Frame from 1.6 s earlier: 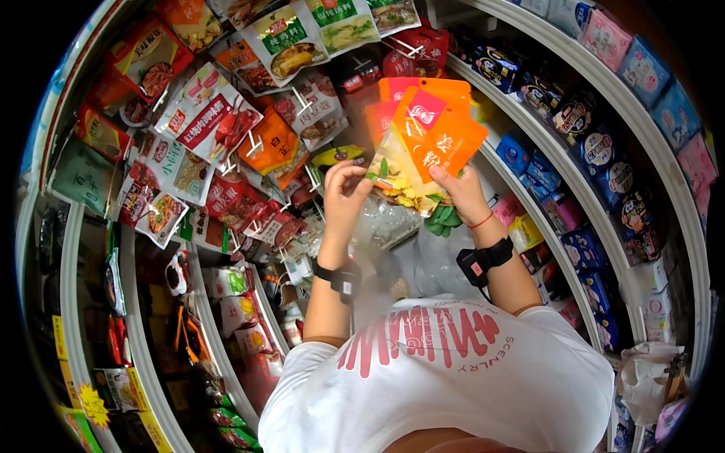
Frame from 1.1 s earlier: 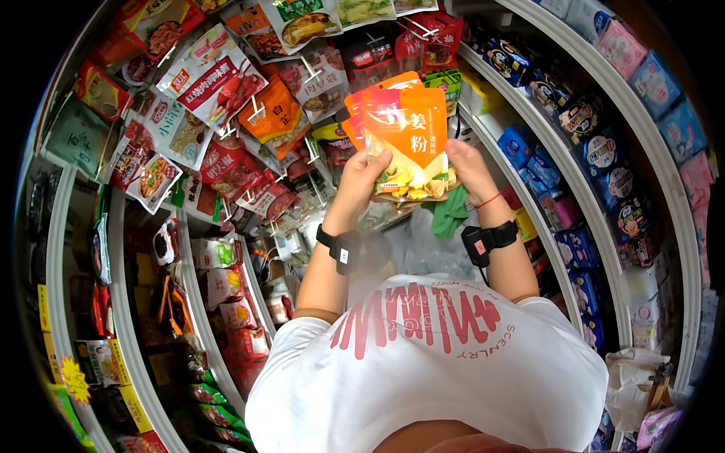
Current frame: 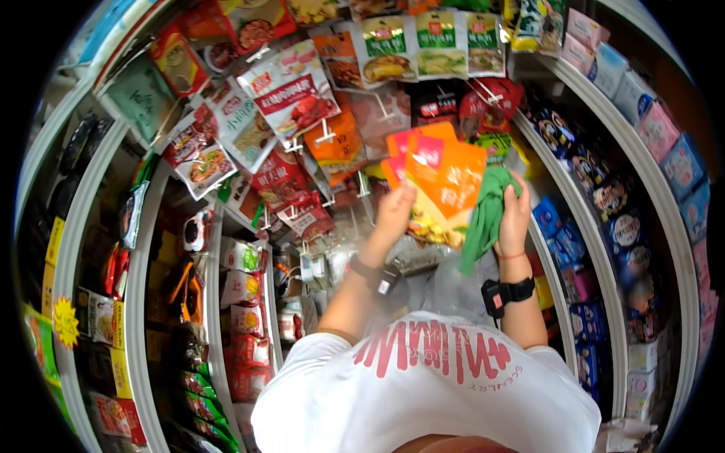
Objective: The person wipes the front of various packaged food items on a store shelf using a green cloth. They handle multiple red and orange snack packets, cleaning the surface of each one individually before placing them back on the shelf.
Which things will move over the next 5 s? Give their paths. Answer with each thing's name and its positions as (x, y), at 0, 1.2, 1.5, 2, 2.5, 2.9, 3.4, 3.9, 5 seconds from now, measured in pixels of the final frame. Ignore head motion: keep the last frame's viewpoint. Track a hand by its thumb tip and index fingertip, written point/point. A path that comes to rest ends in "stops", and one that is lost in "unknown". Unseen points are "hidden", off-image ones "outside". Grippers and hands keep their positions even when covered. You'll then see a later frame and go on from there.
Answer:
stack of orange ginger powder packets: (436, 183) (433, 178) (440, 159) (463, 138) (462, 132) (466, 129) (476, 142) (498, 156) (436, 210)
green cloth: (486, 215) (464, 253) (462, 233) (464, 218) (461, 210) (465, 210) (471, 226) (463, 242) (476, 272)
orange ginger powder packet: (312, 9) (312, 9) (312, 9) (312, 9) outside outside (299, 4) (439, 153) (439, 211)
left hand: (410, 189)/(419, 193) (410, 180)/(408, 170) (377, 123)/(363, 103) (304, 23)/(311, 25) (296, 19)/(302, 20) (288, 4)/(293, 12) (300, 48)/(312, 55) (414, 197)/(412, 185) (420, 228)/(422, 217)
right hand: (507, 185)/(505, 172) (442, 210)/(437, 202) (451, 193)/(446, 185) (469, 172)/(464, 164) (463, 164)/(460, 156) (468, 164)/(463, 156) (478, 176)/(474, 167) (473, 195)/(469, 189) (455, 238)/(449, 223)

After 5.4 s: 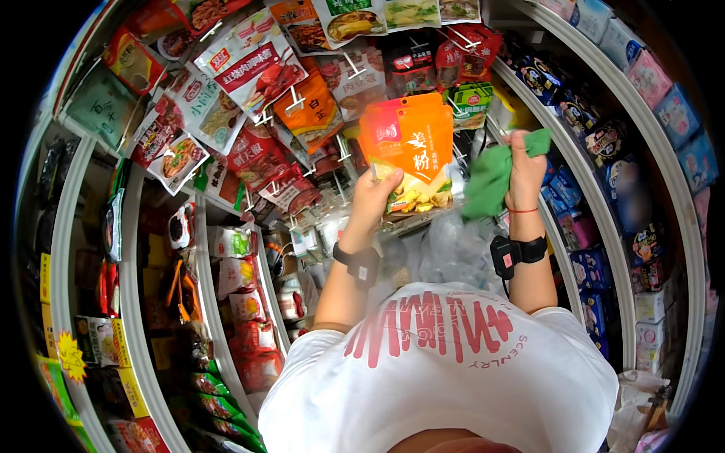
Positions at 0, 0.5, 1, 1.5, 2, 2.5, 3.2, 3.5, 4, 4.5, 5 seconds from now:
stack of orange ginger powder packets: (406, 156) (407, 136) (436, 163) (401, 129) (408, 140) (392, 148) (392, 150) (393, 152) (376, 137) (377, 138) (382, 142)
green cloth: (493, 176) (440, 171) (448, 156) (456, 170) (469, 198) (484, 200) (435, 207) (449, 190) (437, 195) (435, 185) (463, 196)
orange ginger powder packet: (412, 153) (411, 136) (436, 161) (407, 128) (425, 148) (467, 135) (420, 150) (413, 154) (391, 143) (392, 128) (424, 127)
left hand: (397, 172)/(401, 164) (385, 149)/(402, 153) (424, 165)/(428, 173) (385, 142)/(392, 149) (399, 152)/(405, 154) (381, 161)/(391, 165) (397, 168)/(407, 178) (399, 166)/(401, 184) (370, 153)/(382, 158) (379, 153)/(385, 164) (369, 153)/(383, 157)
right hand: (514, 133)/(513, 128) (437, 181)/(428, 172) (444, 158)/(452, 145) (467, 156)/(464, 131) (444, 160)/(447, 147) (480, 145)/(484, 144) (406, 183)/(416, 166) (444, 144)/(463, 130) (421, 184)/(425, 168) (425, 180)/(433, 153) (459, 159)/(454, 159)

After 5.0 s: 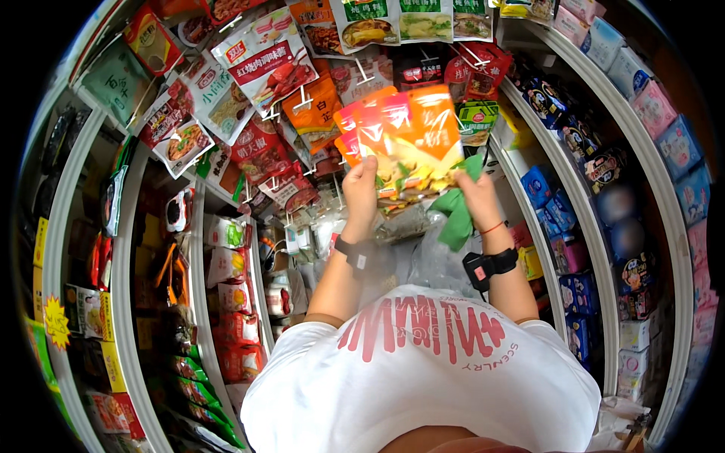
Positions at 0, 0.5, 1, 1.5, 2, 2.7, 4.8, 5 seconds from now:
stack of orange ginger powder packets: (383, 149) (424, 164) (433, 133) (438, 111) (429, 111) (436, 120) (432, 188) (419, 200)
green cloth: (457, 210) (458, 226) (450, 199) (449, 177) (445, 177) (448, 190) (457, 249) (456, 251)
orange ginger powder packet: outside outside outside outside outside outside (428, 190) (421, 193)
left hand: (369, 158)/(383, 164) (400, 170)/(405, 175) (347, 54)/(334, 35) outside outside (310, 1)/outside (399, 202)/(398, 196) (395, 208)/(398, 206)
right hand: (456, 173)/(451, 173) (441, 180)/(435, 165) (443, 150)/(441, 141) (445, 129)/(443, 122) (438, 130)/(435, 121) (444, 138)/(442, 130) (450, 202)/(444, 193) (447, 197)/(437, 192)

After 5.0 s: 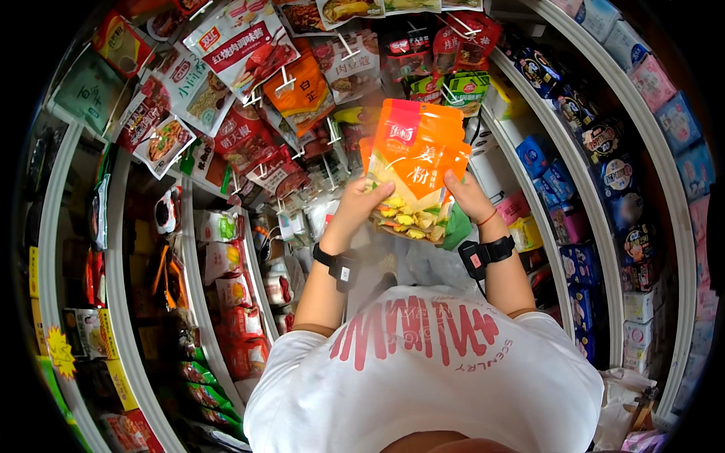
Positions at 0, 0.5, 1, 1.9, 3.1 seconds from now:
stack of orange ginger powder packets: (415, 176) (405, 162) (424, 154) (405, 144) (394, 120)
green cloth: (457, 226) (464, 187) (438, 154) (457, 187) (471, 189)
orange ginger powder packet: (416, 168) (405, 155) (425, 148) (405, 138) (399, 115)
left hand: (390, 185)/(393, 184) (391, 172)/(392, 172) (410, 173)/(408, 169) (389, 157)/(397, 154) (394, 145)/(393, 140)
right hand: (444, 170)/(433, 166) (477, 144)/(469, 146) (429, 174)/(425, 156) (442, 180)/(447, 158) (458, 161)/(459, 147)

